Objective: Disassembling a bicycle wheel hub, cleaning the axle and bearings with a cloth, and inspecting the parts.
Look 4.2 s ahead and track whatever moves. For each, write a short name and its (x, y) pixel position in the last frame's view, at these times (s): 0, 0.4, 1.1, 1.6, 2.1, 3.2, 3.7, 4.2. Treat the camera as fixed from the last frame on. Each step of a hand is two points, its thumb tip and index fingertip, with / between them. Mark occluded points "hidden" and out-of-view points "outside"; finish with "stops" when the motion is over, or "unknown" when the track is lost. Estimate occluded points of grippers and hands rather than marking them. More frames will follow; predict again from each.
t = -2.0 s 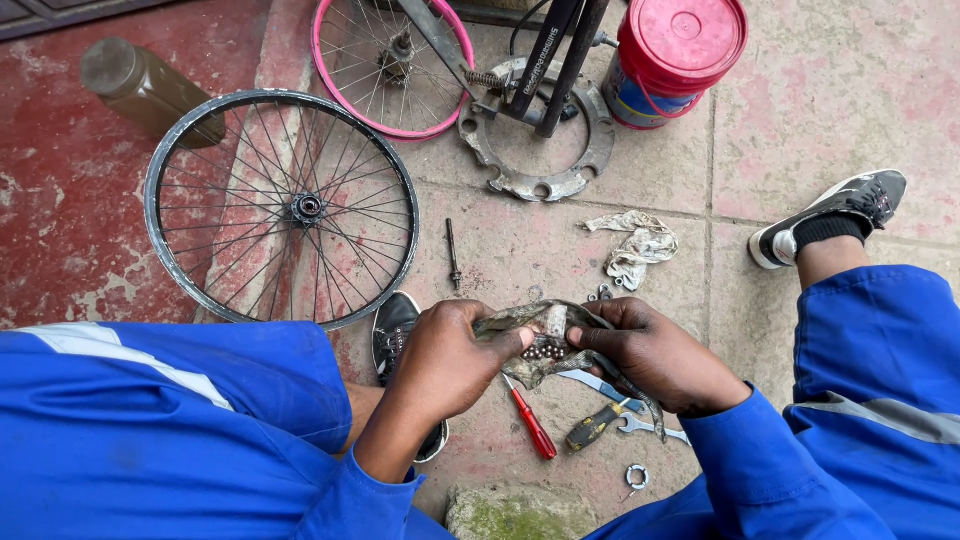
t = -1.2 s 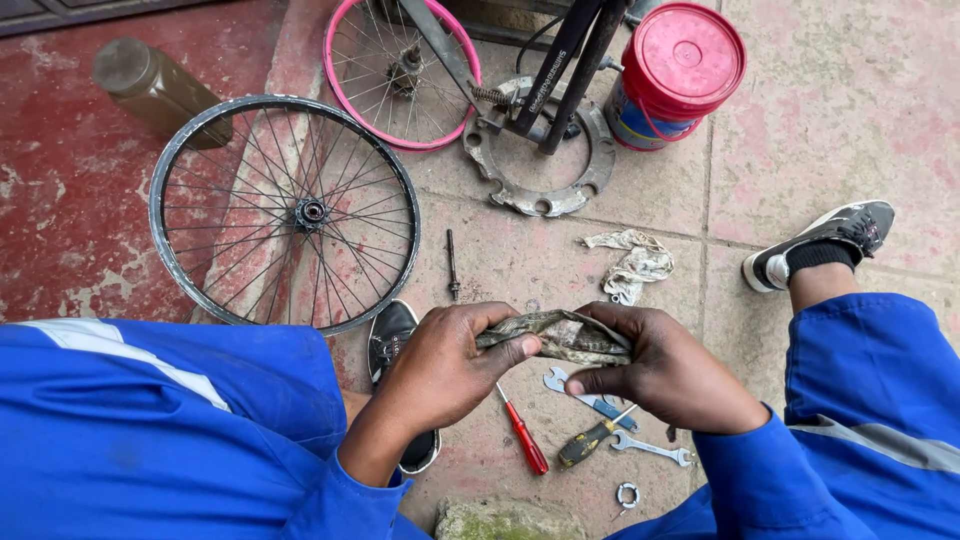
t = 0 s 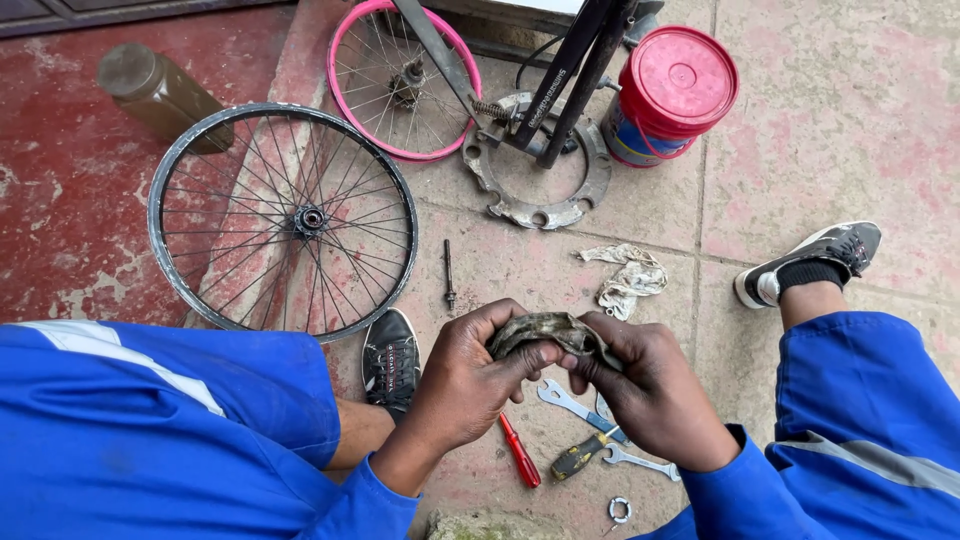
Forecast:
dark greasy rag: (552, 333) (559, 336) (557, 335) (564, 340) (562, 349) (563, 353) (559, 360) (555, 368)
left hand: (554, 357)/(543, 349) (549, 355)/(555, 342) (556, 359)/(547, 358) (547, 357)/(543, 350) (547, 372)/(554, 357) (521, 374)/(547, 324) (544, 375)/(552, 360) (553, 398)/(554, 344)
right hand: (571, 363)/(570, 370) (571, 366)/(574, 352) (571, 350)/(590, 378) (579, 370)/(579, 333) (601, 377)/(582, 355) (582, 395)/(567, 338) (601, 335)/(574, 375) (569, 372)/(567, 370)

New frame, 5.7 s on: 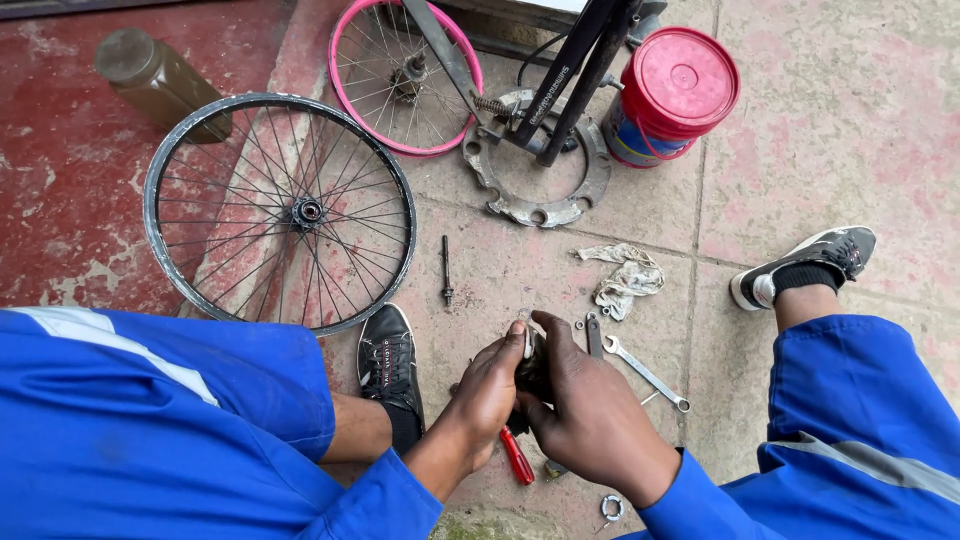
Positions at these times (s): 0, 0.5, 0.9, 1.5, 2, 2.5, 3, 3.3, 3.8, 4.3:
dark greasy rag: (533, 368) (537, 388) (522, 368) (511, 352) (535, 354) (520, 366) (528, 397) (531, 395) (538, 413) (539, 342)
off-white stained cloth: (626, 276) (626, 276) (626, 276) (613, 256) (622, 236) (708, 350) (598, 320) (627, 344) (685, 339) (722, 313)
left hand: (514, 328)/(551, 354) (524, 335)/(547, 360) (489, 307)/(511, 342) (474, 284)/(495, 357) (560, 318)/(564, 297) (530, 319)/(545, 318) (518, 338)/(539, 332) (538, 348)/(573, 321) (561, 358)/(570, 366) (519, 311)/(551, 297)
right hand: (530, 402)/(540, 318) (580, 371)/(570, 311) (650, 280)/(664, 257) (628, 271)/(634, 280) (676, 183)/(642, 234) (695, 297)/(694, 289) (672, 305)/(662, 303) (742, 302)/(719, 282) (719, 339)/(696, 283) (785, 302)/(707, 243)

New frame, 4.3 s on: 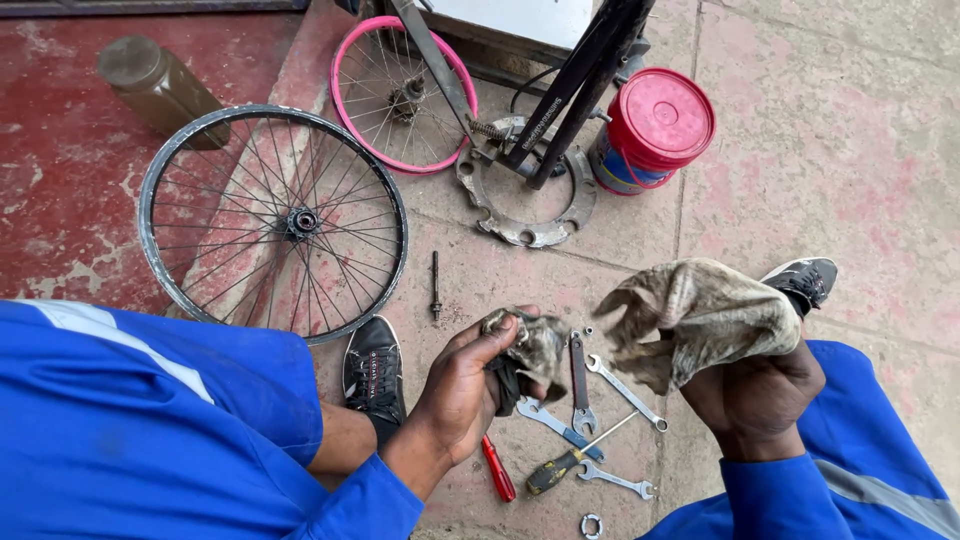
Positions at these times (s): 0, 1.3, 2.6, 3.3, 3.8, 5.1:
dark greasy rag: (528, 355) (524, 336) (498, 319) (495, 316) (492, 305) (577, 344)
off-white stained cloth: (698, 315) (564, 395) (560, 363) (555, 344) (567, 401) (581, 408)
left hand: (510, 325)/(541, 313) (498, 316)/(537, 287) (456, 292)/(496, 268) (451, 282)/(496, 260) (439, 278)/(489, 257) (562, 338)/(595, 335)
right hand: (758, 325)/(688, 268) (555, 362)/(538, 374) (607, 317)/(553, 328) (588, 346)/(568, 337) (604, 364)/(603, 345) (588, 355)/(536, 339)

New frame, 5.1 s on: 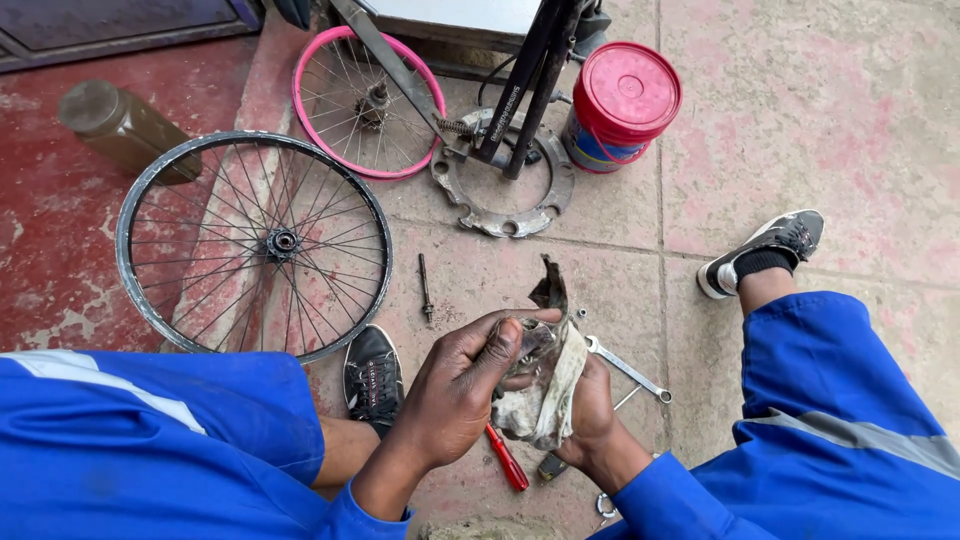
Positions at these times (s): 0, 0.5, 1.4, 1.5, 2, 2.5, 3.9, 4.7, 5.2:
dark greasy rag: (535, 330) (541, 329) (517, 342) (518, 342) (513, 333) (506, 331) (499, 329) (511, 340) (472, 309)
off-white stained cloth: (547, 393) (549, 389) (538, 397) (538, 397) (543, 391) (545, 387) (543, 385) (552, 388) (568, 360)
bunch of small steel ball bearings: hidden hidden hidden hidden (527, 373) (530, 369) (531, 366) (537, 377) (556, 347)
left hand: (517, 326)/(556, 319) (539, 344)/(559, 324) (508, 349)/(506, 302) (509, 355)/(510, 307) (513, 346)/(506, 323) (496, 338)/(496, 318) (479, 349)/(485, 314) (506, 361)/(514, 327) (464, 329)/(460, 265)
right hand: (566, 338)/(513, 328) (564, 341)/(514, 337) (566, 339)/(510, 328) (566, 340)/(507, 329) (566, 334)/(514, 328) (571, 338)/(521, 326) (569, 340)/(519, 330) (569, 342)/(520, 333) (599, 318)/(549, 307)

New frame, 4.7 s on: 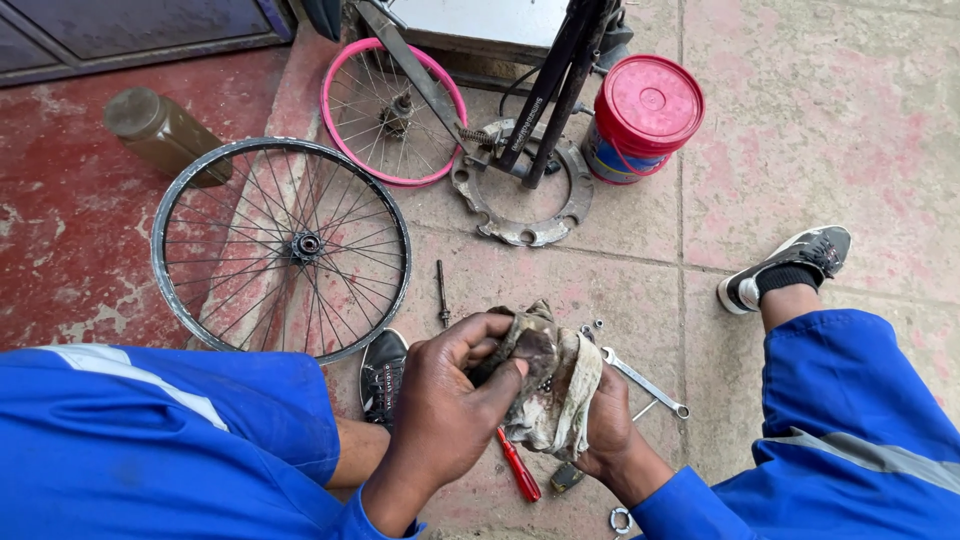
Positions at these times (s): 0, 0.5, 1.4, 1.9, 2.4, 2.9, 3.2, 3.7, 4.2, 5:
dark greasy rag: (522, 348) (484, 317) (451, 334) stops
off-white stained cloth: (561, 397) (549, 383) (545, 415) (478, 461) outside hidden hidden (406, 476) (412, 469) (322, 520)
bunch of small steel ball bearings: (546, 386) (565, 356) hidden hidden hidden hidden hidden (522, 384) hidden hidden
left hand: (516, 369)/(525, 335) (475, 336)/(472, 272) (521, 348)/(518, 344) (546, 385)/(524, 378) (524, 361)/(491, 374) (515, 345)/(502, 375) (500, 340)/(494, 367) (491, 331)/(499, 373) (481, 325)/(487, 361) (411, 307)/(437, 344)
right hand: (579, 351)/(529, 342) (609, 328)/(560, 316) (588, 329)/(566, 319) (567, 344)/(545, 334) (527, 377)/(506, 373) (524, 370)/(501, 374) (528, 375)/(499, 371) (549, 369)/(511, 363) (510, 382)/(495, 381) (498, 381)/(487, 392)

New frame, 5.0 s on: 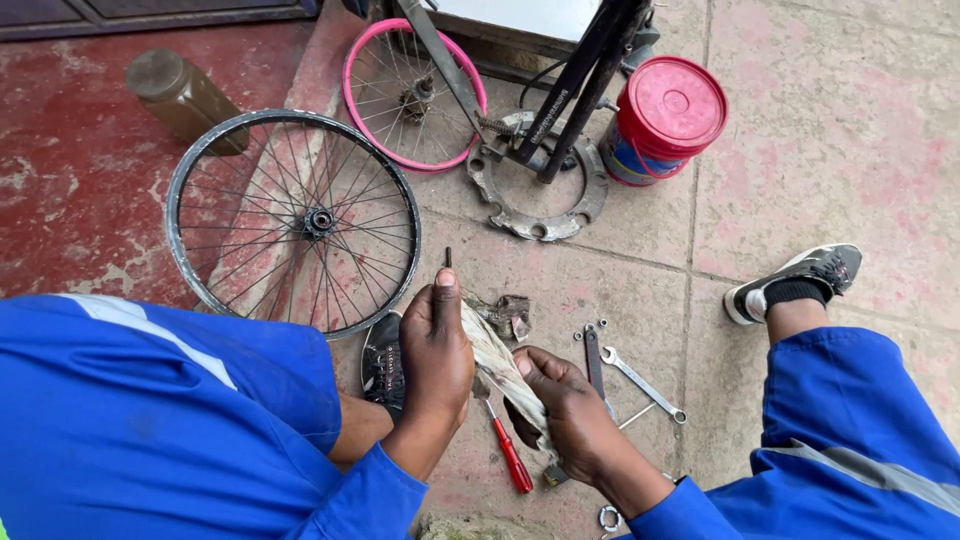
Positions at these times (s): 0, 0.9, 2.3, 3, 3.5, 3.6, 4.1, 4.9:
dark greasy rag: (502, 318) (502, 318) (502, 318) (450, 331) (322, 288) (348, 338) (429, 434) (610, 279)
off-white stained cloth: (502, 372) (517, 372) (561, 262) (561, 283) stops
left hand: (442, 279)/(464, 318) (528, 314)/(525, 304) (559, 389)/(555, 398) (389, 261)/(400, 249) (410, 240)/(406, 217) (449, 256)/(450, 243) (468, 286)/(465, 278) (199, 153)/(183, 176)
right hand: (520, 361)/(508, 370) (507, 390)/(501, 412) (577, 278)/(585, 275) (479, 321)/(480, 315) (492, 199)/(486, 271) (479, 215)/(477, 274) (547, 289)/(562, 357) (672, 296)/(665, 260)

